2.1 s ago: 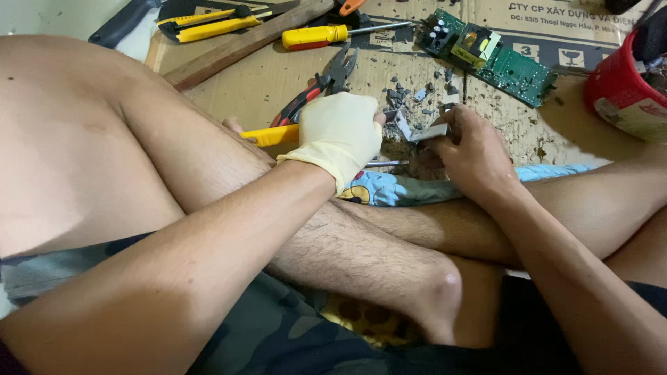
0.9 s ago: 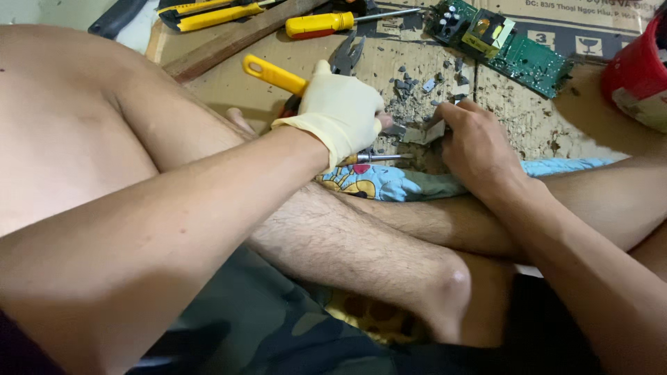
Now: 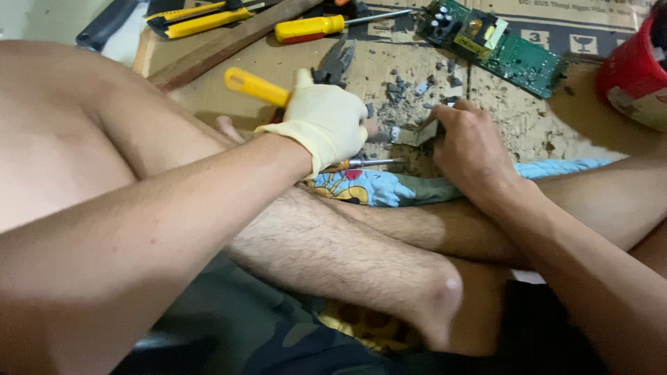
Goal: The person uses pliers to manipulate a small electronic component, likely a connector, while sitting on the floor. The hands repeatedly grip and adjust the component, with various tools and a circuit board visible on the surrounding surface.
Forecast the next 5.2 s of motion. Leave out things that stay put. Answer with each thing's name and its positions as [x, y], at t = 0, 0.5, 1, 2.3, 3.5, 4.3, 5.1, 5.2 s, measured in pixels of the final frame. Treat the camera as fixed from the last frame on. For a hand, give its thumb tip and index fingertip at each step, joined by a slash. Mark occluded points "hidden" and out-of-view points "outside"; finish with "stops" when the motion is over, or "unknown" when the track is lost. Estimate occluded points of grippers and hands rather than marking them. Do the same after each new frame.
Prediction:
yellow-handled scraper tool: [275, 95] [275, 98] [274, 101] [286, 87] [284, 117] [292, 96] [293, 90] [296, 87]
left hand: [367, 125]/[357, 129] [368, 120]/[361, 125] [378, 123]/[353, 136] [374, 131]/[352, 133] [380, 119]/[376, 121] [385, 129]/[377, 130] [372, 122]/[366, 135] [377, 126]/[370, 133]
right hand: [440, 136]/[429, 123] [444, 140]/[433, 125] [454, 142]/[438, 130] [456, 145]/[434, 128] [413, 142]/[409, 126] [406, 140]/[408, 129] stops

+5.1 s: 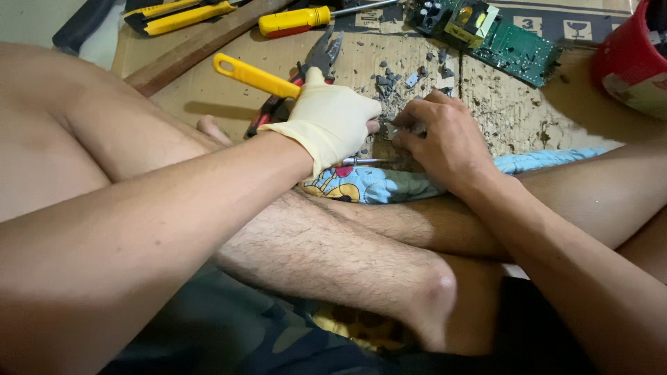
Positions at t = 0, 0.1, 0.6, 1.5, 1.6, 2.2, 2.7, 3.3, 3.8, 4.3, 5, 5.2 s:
left hand: [362, 118]/[357, 131] [368, 122]/[361, 129] [378, 126]/[373, 132] [377, 121]/[361, 130] [376, 122]/[363, 129] [374, 124]/[363, 121] [373, 124]/[364, 124] [374, 120]/[364, 123] [377, 123]/[363, 125] [377, 127]/[364, 126] [376, 122]/[366, 126] [378, 119]/[368, 123]

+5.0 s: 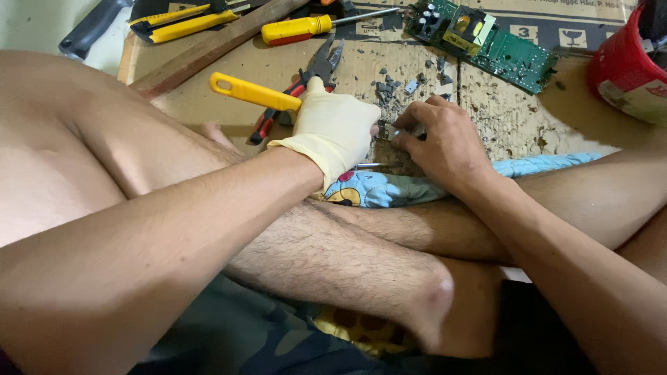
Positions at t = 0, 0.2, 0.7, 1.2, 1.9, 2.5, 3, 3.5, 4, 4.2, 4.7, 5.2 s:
yellow-handled scraper tool: [280, 100] [281, 100] [276, 104] [278, 105] [277, 109] [277, 112] [264, 130] [280, 99] stops
small metal heatsink component: [407, 131] [408, 131] [409, 130] [408, 128] [409, 129] [408, 130] [417, 120] stops
left hand: [376, 127]/[366, 131] [378, 124]/[367, 128] [369, 126]/[362, 132] [369, 130]/[362, 134] [383, 126]/[363, 132] [380, 137]/[359, 141] [348, 121]/[356, 126] [363, 120]/[361, 136] [368, 128]/[357, 140] [370, 125]/[359, 143] [360, 130]/[362, 137] [355, 132]/[347, 144]
right hand: [398, 138]/[400, 126] [398, 137]/[400, 126] [396, 138]/[399, 124] [399, 135]/[400, 122] [398, 133]/[399, 123] [397, 136]/[401, 124] [405, 145]/[429, 106] [408, 141]/[429, 115] stops

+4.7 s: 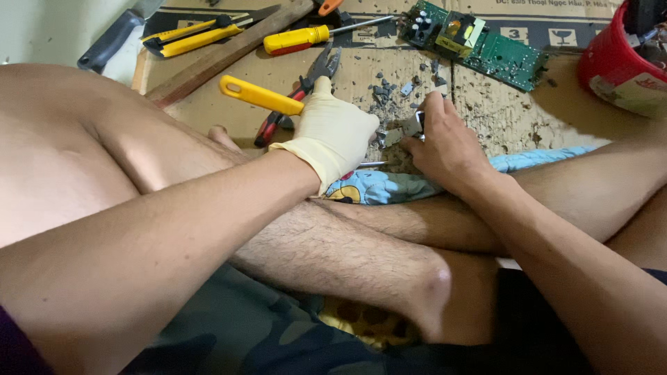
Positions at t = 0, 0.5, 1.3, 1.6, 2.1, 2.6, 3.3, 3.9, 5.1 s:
yellow-handled scraper tool: [282, 103] [281, 102] [283, 75] [281, 84] [287, 83] [287, 84] [285, 93] [279, 89] [284, 82]
small metal heatsink component: [412, 125] [413, 124] [404, 113] [399, 108] stops
left hand: [358, 133]/[361, 139] [353, 135]/[346, 146] [353, 126]/[354, 130] [364, 124]/[352, 131] [375, 128]/[366, 128] [374, 127]/[363, 126] [366, 131]/[361, 134] [367, 122]/[358, 123] [369, 112]/[366, 114]
right hand: [406, 141]/[425, 115] [406, 142]/[426, 115] [402, 131]/[409, 102] [393, 125]/[402, 101] stops

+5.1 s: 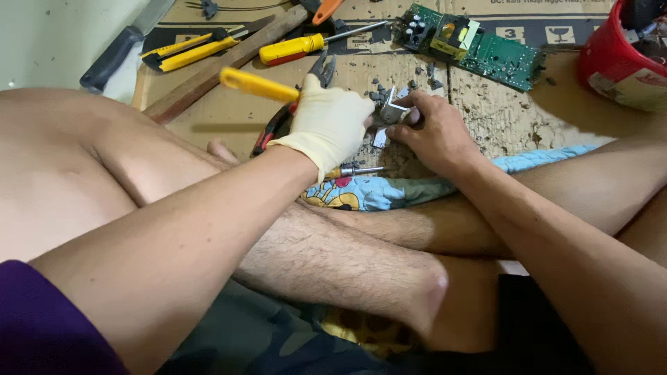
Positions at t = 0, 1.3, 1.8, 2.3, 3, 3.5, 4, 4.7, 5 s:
yellow-handled scraper tool: [280, 92] [282, 90] [285, 94] [287, 103] [282, 87] [277, 95] [275, 96] [280, 100] [286, 105]
left hand: [366, 118]/[363, 119] [362, 116]/[363, 117] [355, 123]/[362, 127] [361, 118]/[371, 117] [349, 126]/[360, 124] [353, 121]/[357, 122] [350, 123]/[356, 120] [350, 117]/[357, 123] [354, 128]/[363, 134]
right hand: [389, 127]/[394, 102] [393, 128]/[394, 102] [394, 128]/[392, 103] [391, 129]/[395, 105] [399, 124]/[390, 116] stops

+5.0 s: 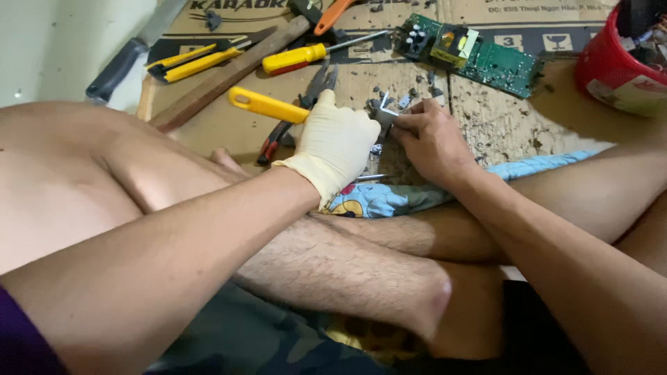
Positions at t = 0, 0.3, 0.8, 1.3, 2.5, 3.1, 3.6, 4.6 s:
yellow-handled scraper tool: [290, 112] [283, 111] [275, 118] [266, 121] [269, 128] [277, 97] [283, 96] [251, 143]
small metal heatsink component: [387, 117] [386, 116] [383, 117] [384, 117] [381, 125] [390, 128] [393, 127] [397, 135]
left hand: [357, 135]/[365, 141] [353, 127]/[359, 132] [350, 134]/[352, 132] [345, 134]/[346, 134] [351, 122]/[355, 128] [337, 123]/[347, 135] [338, 121]/[341, 136] [338, 123]/[333, 124]
right hand: [395, 133]/[390, 125] [398, 131]/[392, 123] [396, 132]/[389, 125] [400, 129]/[390, 125] [399, 151]/[388, 101] [381, 147]/[408, 131] [383, 145]/[411, 133] [390, 154]/[413, 140]

